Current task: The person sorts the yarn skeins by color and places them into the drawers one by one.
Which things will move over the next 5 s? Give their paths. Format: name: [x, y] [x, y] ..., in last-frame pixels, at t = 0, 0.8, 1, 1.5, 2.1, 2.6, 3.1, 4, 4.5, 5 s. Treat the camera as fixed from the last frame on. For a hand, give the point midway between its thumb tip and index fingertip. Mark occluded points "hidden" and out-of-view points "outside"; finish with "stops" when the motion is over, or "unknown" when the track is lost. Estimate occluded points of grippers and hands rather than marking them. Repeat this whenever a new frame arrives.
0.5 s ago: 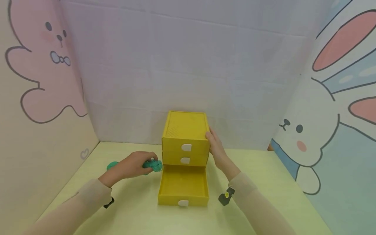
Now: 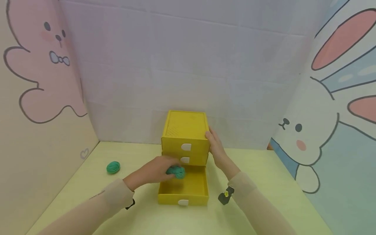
bow-shaped green yarn skein: [176, 172] [195, 180] [196, 181] [197, 181] [193, 183] stops
round green yarn ball: [113, 168] [113, 168] [113, 168] [113, 168] [113, 168] [113, 168] [113, 168] [114, 167] [117, 163] [139, 161]
left hand: [177, 172] [195, 182] [196, 182] [196, 183] [185, 175] [159, 164] [134, 157] [116, 167] [120, 165] [142, 163]

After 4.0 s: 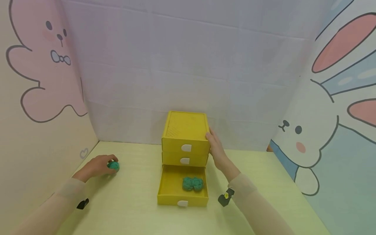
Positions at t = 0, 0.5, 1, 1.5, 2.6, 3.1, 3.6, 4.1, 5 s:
round green yarn ball: [113, 166] [117, 163] [139, 161] [158, 168] [173, 181] stops
left hand: [116, 167] [120, 165] [141, 163] [161, 171] [174, 183] [175, 182] [173, 183] [174, 206] [183, 209]

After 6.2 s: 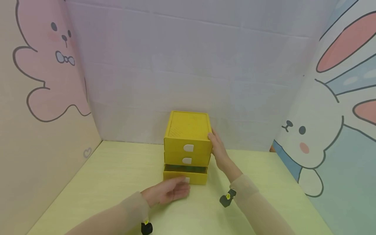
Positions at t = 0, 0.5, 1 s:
left hand: [186, 181] [186, 175] [186, 173]

